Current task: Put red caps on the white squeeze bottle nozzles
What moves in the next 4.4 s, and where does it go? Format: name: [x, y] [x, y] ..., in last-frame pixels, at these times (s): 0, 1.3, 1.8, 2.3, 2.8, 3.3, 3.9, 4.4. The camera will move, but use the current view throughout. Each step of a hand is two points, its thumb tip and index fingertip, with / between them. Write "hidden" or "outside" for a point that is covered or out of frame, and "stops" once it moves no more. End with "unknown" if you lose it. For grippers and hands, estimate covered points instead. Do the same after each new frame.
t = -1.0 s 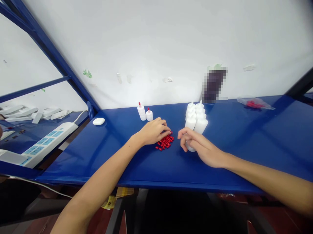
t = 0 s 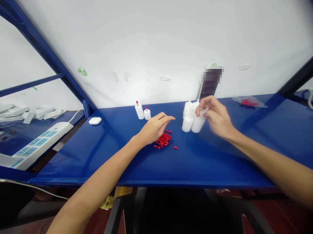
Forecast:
stack of white nozzle lids: [203, 114] [188, 140] [192, 145] [188, 149] [190, 153] [188, 151] [190, 141] [190, 144]
white nozzle lid: hidden [192, 131] [197, 139] [143, 99] [147, 107] [145, 109] stops
small red cap: hidden [195, 125] [165, 106] [145, 93] [146, 102] [146, 103] stops
small red cap: [176, 148] [176, 148] [176, 148] [176, 148] [176, 148] [176, 148] [172, 155] [182, 141]
left hand: [167, 122]/[175, 120] [199, 128]/[195, 125] [198, 133]/[203, 127] [145, 94]/[145, 92] [147, 102]/[147, 102] [147, 102]/[148, 103] [170, 156]/[173, 158] [183, 144]/[184, 144]
right hand: [203, 115]/[200, 108] [188, 135]/[184, 137] [191, 126]/[193, 143] [181, 139]/[183, 151] [188, 146]/[188, 156] [182, 149]/[179, 149] [181, 141]/[177, 135] [180, 147]/[185, 149]

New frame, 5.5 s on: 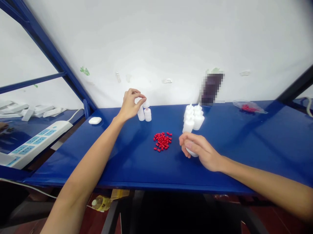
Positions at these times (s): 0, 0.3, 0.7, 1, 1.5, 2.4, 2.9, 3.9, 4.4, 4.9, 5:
stack of white nozzle lids: [192, 151] [192, 151] [188, 149] [186, 149] [187, 149] [191, 151] hidden hidden hidden hidden [189, 148]
white nozzle lid: hidden hidden hidden hidden hidden [189, 147] [168, 137] [141, 123] stops
small red cap: hidden hidden hidden hidden hidden [184, 141] [164, 131] [140, 118] stops
left hand: [145, 99]/[146, 99] [140, 97]/[143, 97] [167, 132]/[169, 131] [169, 134]/[170, 134] [169, 133]/[169, 135] [188, 145]/[189, 143] [192, 152]/[192, 151] [143, 119]/[140, 119] [163, 134]/[165, 135] stops
right hand: [184, 143]/[183, 149] [185, 145]/[185, 154] [181, 150]/[179, 153] [178, 153]/[176, 153] [179, 151]/[178, 153] [185, 141]/[185, 151] [183, 146]/[188, 154] [181, 142]/[190, 155] [179, 143]/[190, 155] [180, 140]/[188, 153] [178, 137]/[185, 151]

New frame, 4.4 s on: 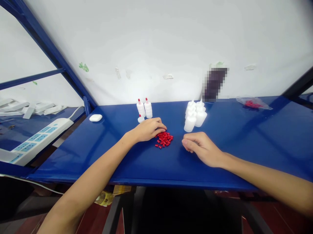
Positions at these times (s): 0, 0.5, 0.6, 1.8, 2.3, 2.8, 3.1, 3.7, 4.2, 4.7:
stack of white nozzle lids: hidden hidden [191, 144] hidden [182, 140] [188, 137] [187, 138] [188, 139] [187, 141] hidden
white nozzle lid: hidden hidden hidden hidden [175, 135] [140, 116] stops
small red cap: hidden hidden hidden hidden [171, 129] [138, 111] stops
left hand: [165, 130]/[167, 131] [166, 131]/[165, 132] [166, 131]/[165, 132] [181, 142]/[181, 140] [173, 131]/[173, 129] [140, 114]/[138, 113] [142, 114]/[140, 112] [170, 132]/[168, 132] [174, 129]/[174, 128] [180, 138]/[180, 140]
right hand: [181, 139]/[192, 152] [182, 136]/[190, 149] [180, 134]/[187, 147] [172, 136]/[177, 141] [174, 129]/[173, 128] [171, 142]/[183, 141] [183, 134]/[180, 138] [185, 136]/[181, 133] [180, 130]/[180, 134] [178, 137]/[178, 131]

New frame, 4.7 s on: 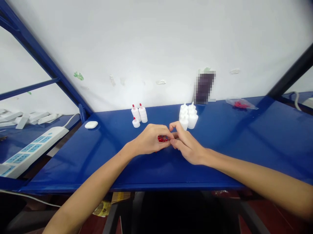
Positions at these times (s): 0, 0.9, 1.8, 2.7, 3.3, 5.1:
stack of white nozzle lids: hidden hidden [182, 126] [182, 126] [182, 125] [175, 143]
white nozzle lid: [177, 141] [176, 142] [135, 121] stops
left hand: [173, 141]/[173, 143] [181, 145]/[181, 144] [135, 117]/[133, 118] [153, 131]/[155, 132] [149, 136]/[155, 135] [177, 132]/[183, 133]
right hand: [171, 140]/[170, 135] [173, 141]/[171, 135] [183, 116]/[180, 110] [180, 115]/[179, 110] [183, 115]/[181, 112] [175, 134]/[166, 134]

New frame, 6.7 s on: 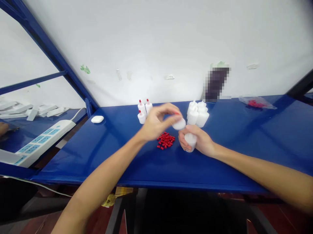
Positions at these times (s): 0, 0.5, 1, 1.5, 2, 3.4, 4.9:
stack of white nozzle lids: [190, 141] [188, 142] [190, 141] [185, 141] [186, 140] [186, 143] [184, 136]
white nozzle lid: [179, 123] [140, 110] [140, 111] [140, 113] [140, 113] hidden hidden
white nozzle lid: hidden hidden hidden [184, 139] [184, 134] [140, 108] [139, 110]
small red cap: [177, 114] [137, 104] [138, 106] [138, 109] [138, 109] hidden hidden
small red cap: hidden hidden hidden hidden [180, 126] [138, 102] [137, 105]
left hand: [180, 112]/[178, 115] [139, 108]/[137, 105] [149, 116]/[151, 116] [158, 132]/[160, 133] [179, 128]/[180, 125] [140, 104]/[140, 101] [171, 132]/[168, 128]
right hand: [184, 125]/[188, 146] [184, 127]/[185, 144] [189, 132]/[187, 145] [180, 133]/[179, 145] [182, 123]/[178, 139] [176, 131]/[182, 144] [180, 127]/[179, 139]

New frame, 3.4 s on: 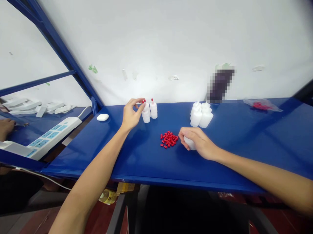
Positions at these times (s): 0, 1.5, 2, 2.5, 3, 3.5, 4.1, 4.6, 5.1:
stack of white nozzle lids: [190, 142] [188, 135] [190, 140] [193, 136] [191, 136] [189, 136] stops
white nozzle lid: hidden [186, 134] [174, 125] [165, 118] [156, 120] stops
small red cap: hidden [173, 128] [167, 121] [162, 115] [155, 116] stops
left hand: [145, 104]/[146, 100] [175, 131]/[172, 128] [182, 142]/[182, 143] [164, 119]/[164, 117] [159, 126]/[163, 124] [168, 131]/[171, 132] [183, 129]/[185, 128] [184, 136]/[190, 125] [182, 131]/[186, 127]
right hand: [181, 130]/[186, 143] [185, 127]/[183, 138] [176, 138]/[188, 146] [186, 126]/[183, 130] [186, 127]/[181, 132] [184, 126]/[183, 138] [184, 126]/[185, 138] [181, 131]/[178, 135] [181, 131]/[178, 129]

